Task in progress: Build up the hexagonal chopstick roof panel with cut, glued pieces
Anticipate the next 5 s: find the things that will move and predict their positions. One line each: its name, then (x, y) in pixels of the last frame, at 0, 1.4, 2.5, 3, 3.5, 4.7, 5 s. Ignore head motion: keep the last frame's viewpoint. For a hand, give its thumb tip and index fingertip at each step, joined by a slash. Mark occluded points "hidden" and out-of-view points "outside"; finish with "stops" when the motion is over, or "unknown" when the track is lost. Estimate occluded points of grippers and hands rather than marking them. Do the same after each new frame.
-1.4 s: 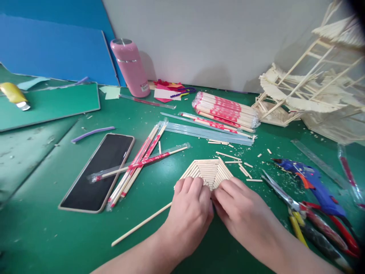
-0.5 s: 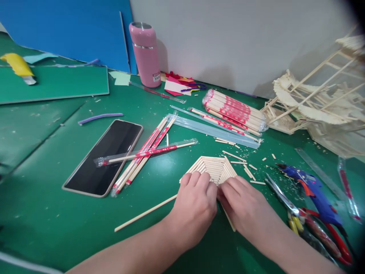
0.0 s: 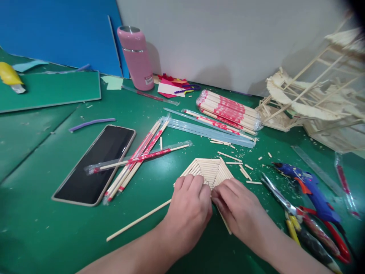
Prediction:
left hand: (206, 197)/(207, 202) (206, 196)/(209, 198) (207, 196)/(210, 194) (209, 194)/(212, 196) stops
right hand: (217, 196)/(215, 204) (222, 196)/(221, 206) (222, 196)/(219, 202) (227, 193)/(222, 197) (225, 193)/(220, 197) (221, 197)/(216, 200) (220, 197)/(217, 203)

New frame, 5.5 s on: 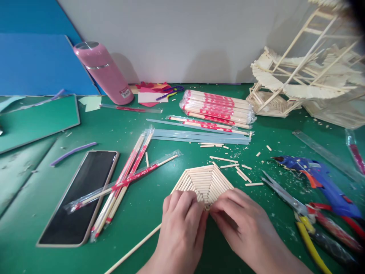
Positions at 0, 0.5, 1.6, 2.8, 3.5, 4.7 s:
left hand: (201, 210)/(208, 213) (200, 210)/(207, 213) (202, 211)/(206, 214) (202, 211)/(205, 215) (202, 230)/(209, 219) (206, 226)/(212, 211)
right hand: (217, 210)/(213, 219) (218, 208)/(216, 217) (214, 209)/(216, 218) (217, 210)/(219, 222) (245, 206)/(247, 209) (236, 210)/(233, 210)

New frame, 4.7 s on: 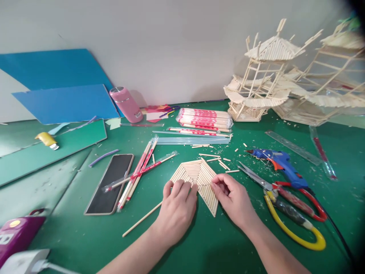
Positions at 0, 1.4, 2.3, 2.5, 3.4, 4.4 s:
long bare wooden chopstick: (147, 215) (163, 219) (180, 209) (181, 212) (183, 203) (179, 203)
left hand: (193, 196)/(198, 188) (169, 212)/(170, 217) (188, 209)/(193, 212) (187, 211)/(194, 213) (191, 204)/(198, 207) (187, 204)/(193, 202)
right hand: (213, 184)/(213, 186) (222, 191)/(221, 183) (273, 184)/(279, 179) (281, 182)/(288, 174) (288, 177)/(294, 168) (271, 201)/(271, 187)

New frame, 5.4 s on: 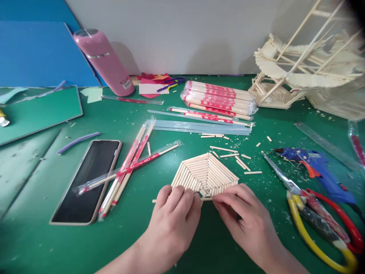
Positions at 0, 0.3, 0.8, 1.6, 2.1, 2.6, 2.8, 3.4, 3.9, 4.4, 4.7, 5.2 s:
left hand: (195, 205)/(200, 201) (197, 203)/(200, 201) (195, 205)/(200, 203) (195, 203)/(200, 202) (198, 201)/(202, 201) (200, 200)/(205, 202) (201, 199)/(205, 201) (201, 198)/(206, 202) (200, 198)/(205, 204) (199, 198)/(205, 204) (199, 198)/(205, 204) (197, 203)/(205, 208)
right hand: (220, 204)/(213, 202) (220, 203)/(214, 200) (226, 204)/(218, 198) (219, 201)/(215, 197) (219, 200)/(215, 197) (219, 201)/(215, 197) (219, 201)/(215, 197) (218, 200)/(215, 197) (219, 201)/(215, 197) (219, 200)/(216, 197) (220, 200)/(215, 198) (224, 202)/(221, 192)

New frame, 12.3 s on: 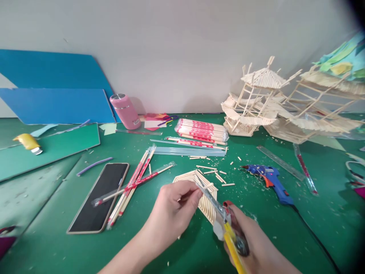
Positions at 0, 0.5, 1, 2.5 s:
right hand: (218, 236)/(217, 219) (220, 242)/(218, 221) (223, 241)/(221, 224) (224, 246)/(219, 221)

